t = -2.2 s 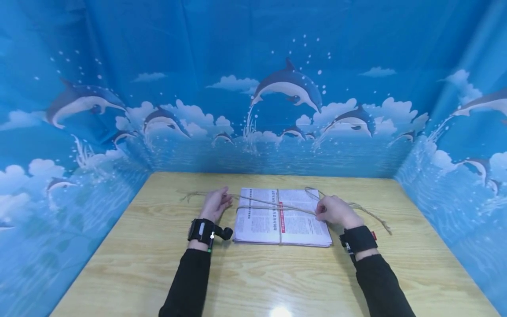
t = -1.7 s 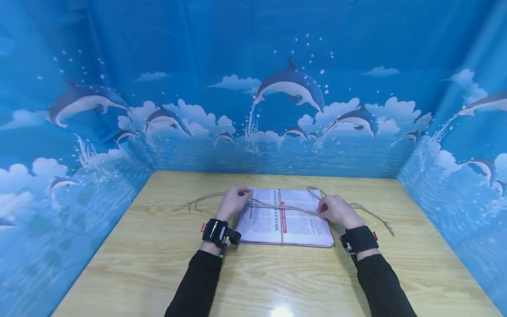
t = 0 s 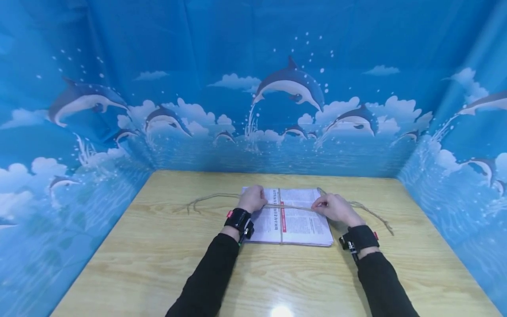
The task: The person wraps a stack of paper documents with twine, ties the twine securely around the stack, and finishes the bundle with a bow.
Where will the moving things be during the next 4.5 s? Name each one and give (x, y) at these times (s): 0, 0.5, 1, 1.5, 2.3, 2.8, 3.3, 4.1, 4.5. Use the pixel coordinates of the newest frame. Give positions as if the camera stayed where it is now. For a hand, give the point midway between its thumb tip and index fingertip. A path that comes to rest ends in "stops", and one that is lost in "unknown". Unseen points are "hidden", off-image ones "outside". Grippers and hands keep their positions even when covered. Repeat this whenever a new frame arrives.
left hand: (263, 201) (270, 201) (281, 207) (288, 210) (286, 206) (284, 208) (285, 210) stops

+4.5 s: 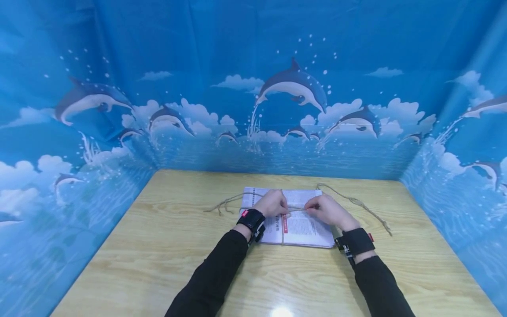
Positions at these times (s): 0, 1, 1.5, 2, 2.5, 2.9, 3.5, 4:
left hand: (288, 213) (286, 213) (288, 213) (289, 212) (289, 210) (289, 211) (290, 205) (271, 205)
right hand: (305, 210) (318, 219) (319, 193) (322, 195) (335, 211) (328, 216) (337, 207) (337, 209)

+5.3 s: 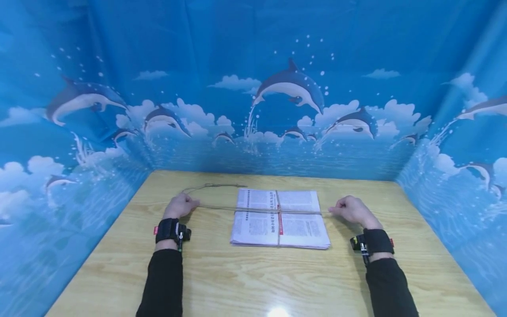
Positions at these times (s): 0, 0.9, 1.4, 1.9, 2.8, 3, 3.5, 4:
left hand: (194, 207) (241, 205) (244, 202) (241, 197) (238, 210) (238, 213) (243, 221) (248, 220)
right hand: (334, 212) (307, 214) (303, 214) (307, 219) (314, 227) (316, 225) (314, 217) (319, 214)

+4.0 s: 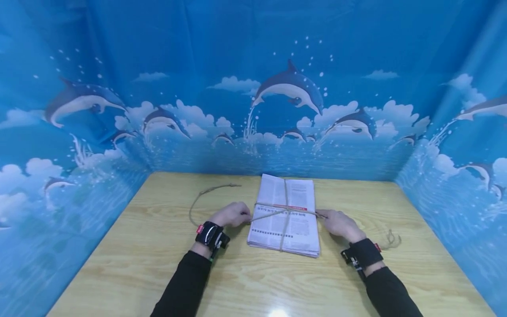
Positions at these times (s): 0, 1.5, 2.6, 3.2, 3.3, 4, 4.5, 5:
left hand: (248, 221) (250, 203) (243, 212) (230, 208) (231, 204) (244, 167) (276, 133) (302, 129)

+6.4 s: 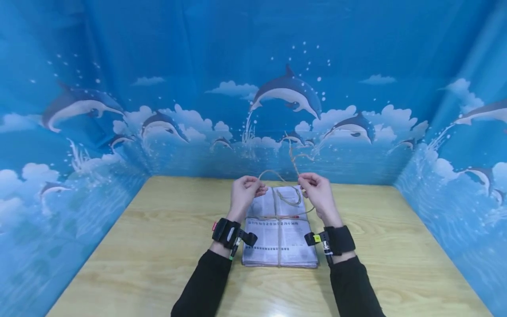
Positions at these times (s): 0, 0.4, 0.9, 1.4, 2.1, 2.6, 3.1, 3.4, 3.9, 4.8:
left hand: (260, 180) (254, 178) (254, 174) (281, 191) (279, 199) (277, 207) (281, 198) (284, 197) (261, 188) (226, 188)
right hand: (298, 177) (295, 181) (287, 187) (282, 189) (286, 184) (288, 182) (291, 183) (290, 184) (301, 181) (330, 186)

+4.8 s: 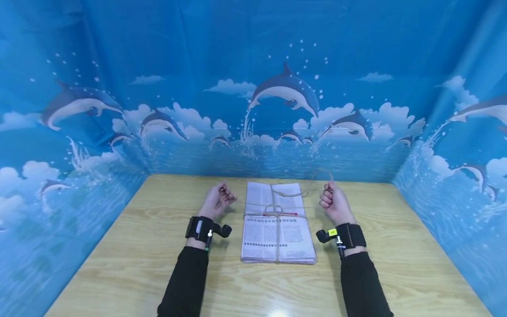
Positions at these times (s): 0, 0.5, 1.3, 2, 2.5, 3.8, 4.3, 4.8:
left hand: (224, 186) (230, 191) (263, 206) (251, 212) (249, 216) (268, 200) (273, 195) (273, 196)
right hand: (328, 184) (321, 186) (290, 210) (308, 214) (311, 214) (322, 203) (353, 179) unknown

